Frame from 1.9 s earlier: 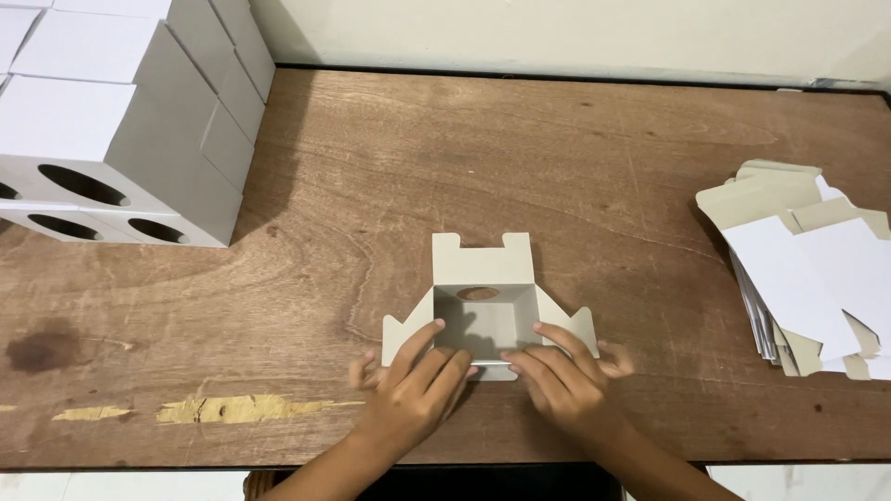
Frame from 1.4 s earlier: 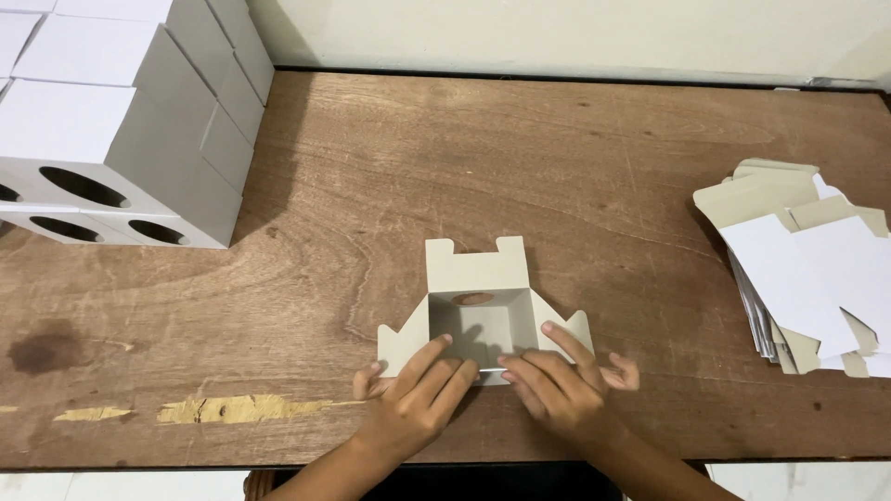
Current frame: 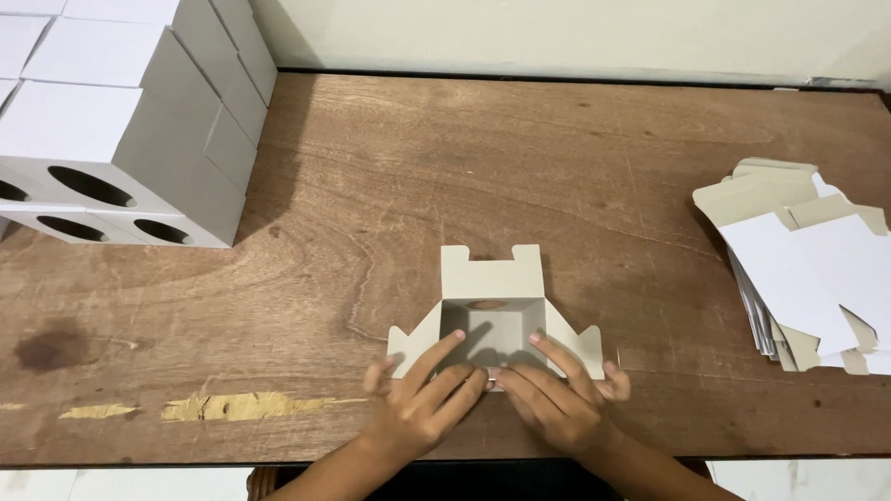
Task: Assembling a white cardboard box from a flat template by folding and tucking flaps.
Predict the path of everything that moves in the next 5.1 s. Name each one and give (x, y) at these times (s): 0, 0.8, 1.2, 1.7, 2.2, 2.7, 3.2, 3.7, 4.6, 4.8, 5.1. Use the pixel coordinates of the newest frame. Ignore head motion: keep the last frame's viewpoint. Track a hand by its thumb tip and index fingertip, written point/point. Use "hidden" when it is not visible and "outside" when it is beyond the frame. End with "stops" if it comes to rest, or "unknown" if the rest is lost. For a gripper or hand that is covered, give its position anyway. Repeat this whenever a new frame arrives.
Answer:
left hand: (480, 365)/(480, 383) (471, 361)/(482, 354) (474, 364)/(483, 358) (479, 364)/(480, 358) (484, 371)/(478, 365) (477, 363)/(470, 353) (474, 370)/(450, 372) (475, 369)/(450, 371) (484, 374)/(468, 360) (478, 365)/(465, 366) (481, 368)/(467, 369)
right hand: (505, 370)/(497, 376) (505, 364)/(497, 353) (502, 361)/(500, 359) (495, 362)/(497, 350) (506, 368)/(508, 370) (523, 357)/(524, 361) (510, 364)/(515, 360) (504, 367)/(506, 349) (503, 366)/(508, 366) (500, 366)/(506, 364) (516, 351)/(516, 356)

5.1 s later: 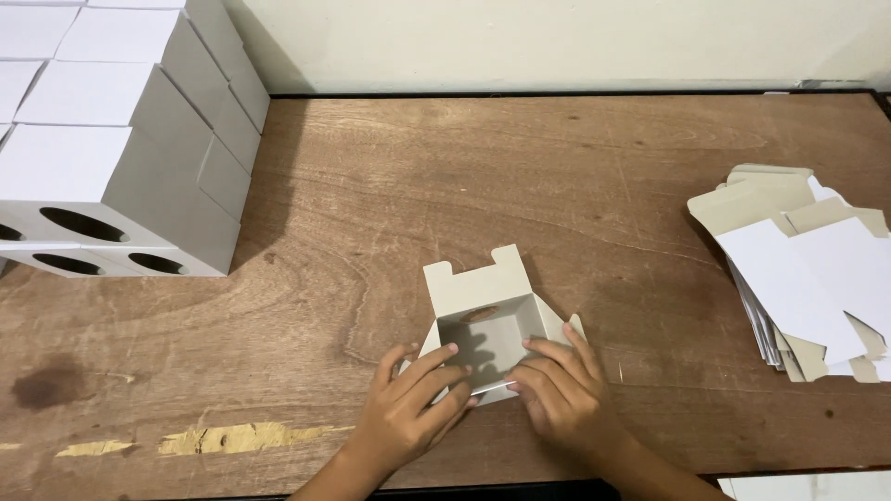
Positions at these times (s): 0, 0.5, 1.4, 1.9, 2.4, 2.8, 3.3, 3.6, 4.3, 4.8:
white cardboard box with oval window: (489, 341) (495, 366) (488, 345) (466, 351) (470, 343) (477, 334) (474, 331) (479, 337) (484, 330) (484, 332)
left hand: (477, 393)/(463, 394) (480, 451)/(470, 425) (476, 423)/(451, 449) (453, 431)/(447, 355) (467, 402)/(465, 369) (472, 386)/(466, 360) (477, 391)/(454, 390) (476, 395)/(461, 393) (465, 388)/(464, 376) (473, 394)/(462, 388)
right hand: (513, 373)/(513, 379) (504, 421)/(506, 366) (533, 397)/(540, 405) (495, 434)/(496, 364) (509, 405)/(507, 359) (522, 391)/(508, 337) (521, 395)/(492, 380) (504, 401)/(508, 398) (509, 385)/(509, 379) (502, 395)/(504, 381)

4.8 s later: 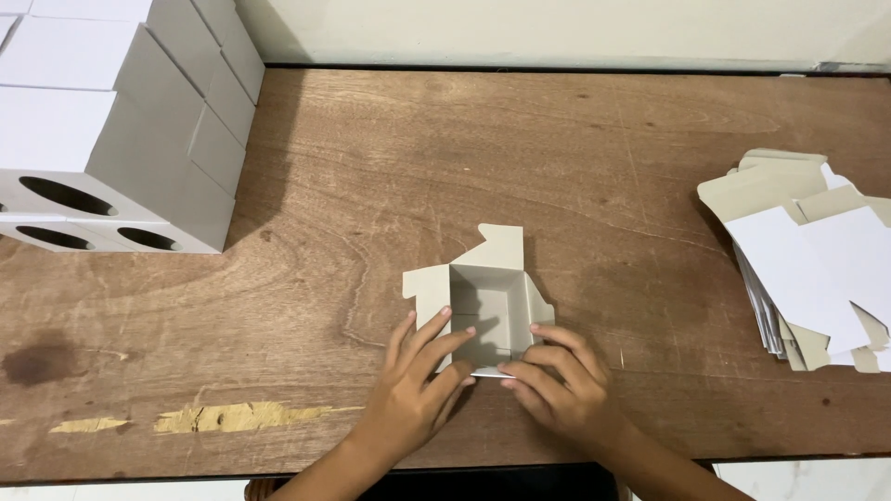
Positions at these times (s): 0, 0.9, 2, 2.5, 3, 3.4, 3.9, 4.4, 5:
white cardboard box with oval window: (489, 316) (488, 317) (498, 316) (494, 334) (494, 315) (486, 307) (491, 315) (480, 324) (474, 324)
left hand: (475, 378)/(465, 372) (476, 374)/(463, 376) (462, 388)/(426, 335) (465, 408)/(416, 350) (486, 403)/(500, 410) (481, 409)/(487, 378) (458, 427)/(476, 385) (493, 419)/(449, 382) (476, 382)/(413, 324)
right hand: (505, 380)/(508, 366) (504, 378)/(513, 371) (512, 397)/(512, 353) (493, 387)/(476, 374) (498, 395)/(512, 369) (511, 360)/(510, 360) (502, 407)/(493, 393) (502, 423)/(499, 412) (498, 426)/(497, 420)

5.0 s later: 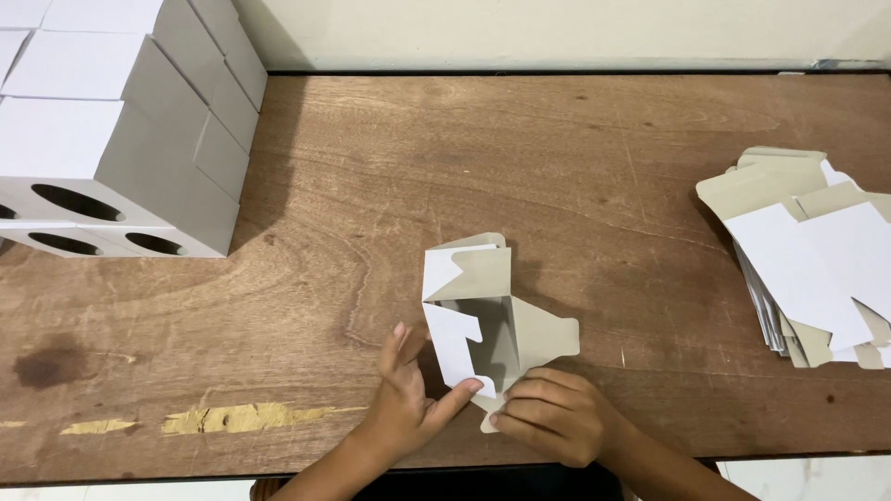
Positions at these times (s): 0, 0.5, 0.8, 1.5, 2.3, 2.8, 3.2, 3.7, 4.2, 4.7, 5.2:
white cardboard box with oval window: (473, 323) (474, 319) (470, 315) (468, 314) (456, 307) (469, 317) (474, 322) stops
left hand: (476, 380)/(413, 324) (475, 384)/(432, 320) (466, 381)/(449, 327) (474, 387)/(432, 303) (461, 368)/(420, 299) (479, 392)/(434, 312) (484, 396)/(436, 309) (483, 394)/(438, 311) (483, 391)/(441, 308) (482, 389)/(439, 309) (479, 384)/(440, 310)
right hand: (498, 423)/(497, 417) (484, 393)/(526, 373) (492, 388)/(538, 363) (493, 385)/(489, 377) (510, 370)/(519, 351) (501, 377)/(531, 370) (495, 389)/(536, 381) (488, 395)/(535, 380) (497, 379)/(540, 384) (496, 379)/(537, 380) (516, 370)/(535, 372)

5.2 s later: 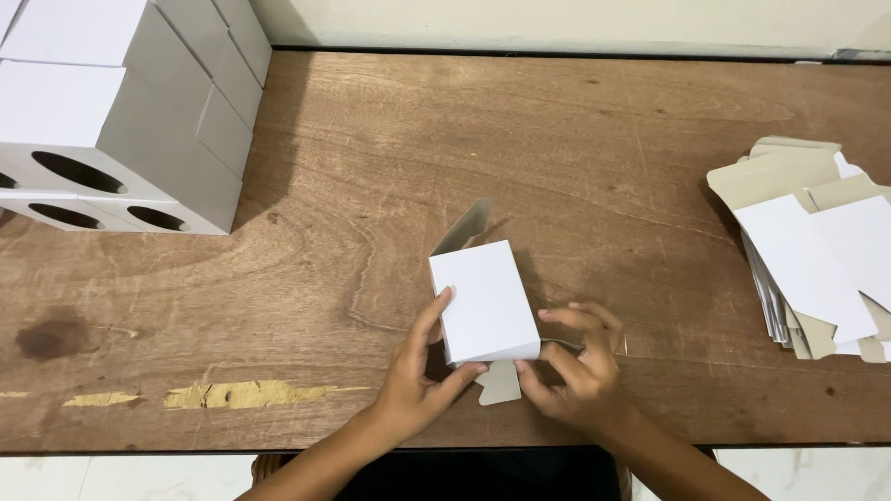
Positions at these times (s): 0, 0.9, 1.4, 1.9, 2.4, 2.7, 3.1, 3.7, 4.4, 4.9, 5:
white cardboard box with oval window: (484, 303) (486, 303) (489, 304) (448, 276) (469, 294) (474, 296) (486, 300) (491, 305) (489, 303) (485, 297) (485, 297)
left hand: (484, 366)/(446, 291) (480, 364)/(445, 287) (476, 362)/(450, 294) (436, 335)/(386, 278) (478, 360)/(414, 281) (479, 363)/(422, 282) (482, 370)/(430, 283) (479, 370)/(435, 291) (478, 366)/(434, 289) (473, 358)/(435, 287) (471, 357)/(435, 286)
right hand: (520, 353)/(539, 357) (516, 353)/(540, 360) (522, 355)/(545, 365) (499, 353)/(509, 325) (501, 367)/(514, 358) (502, 358)/(527, 354) (501, 359)/(540, 368) (510, 362)/(534, 371) (511, 362)/(533, 372) (520, 362)/(525, 364) (516, 359)/(525, 361)

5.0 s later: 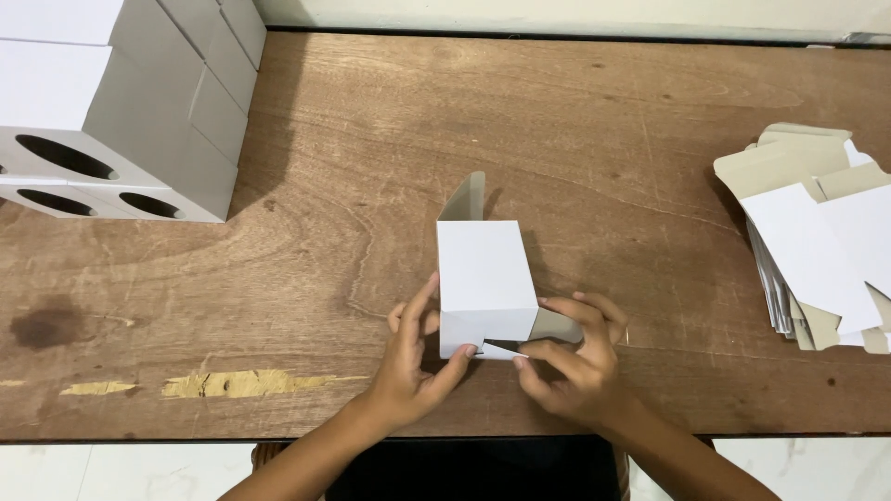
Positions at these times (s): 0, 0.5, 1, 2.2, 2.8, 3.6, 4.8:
white cardboard box with oval window: (486, 288) (483, 284) (485, 283) (475, 280) (467, 276) (475, 283) (487, 297)
left hand: (472, 349)/(435, 277) (468, 345)/(435, 275) (470, 349)/(432, 278) (475, 348)/(418, 275) (477, 351)/(414, 269) (479, 354)/(420, 273) (483, 364)/(436, 281)
right hand: (518, 351)/(526, 353) (513, 347)/(524, 345) (510, 342)/(532, 349) (512, 339)/(542, 335) (501, 356)/(518, 340) (510, 353)/(538, 297) (502, 356)/(537, 301)

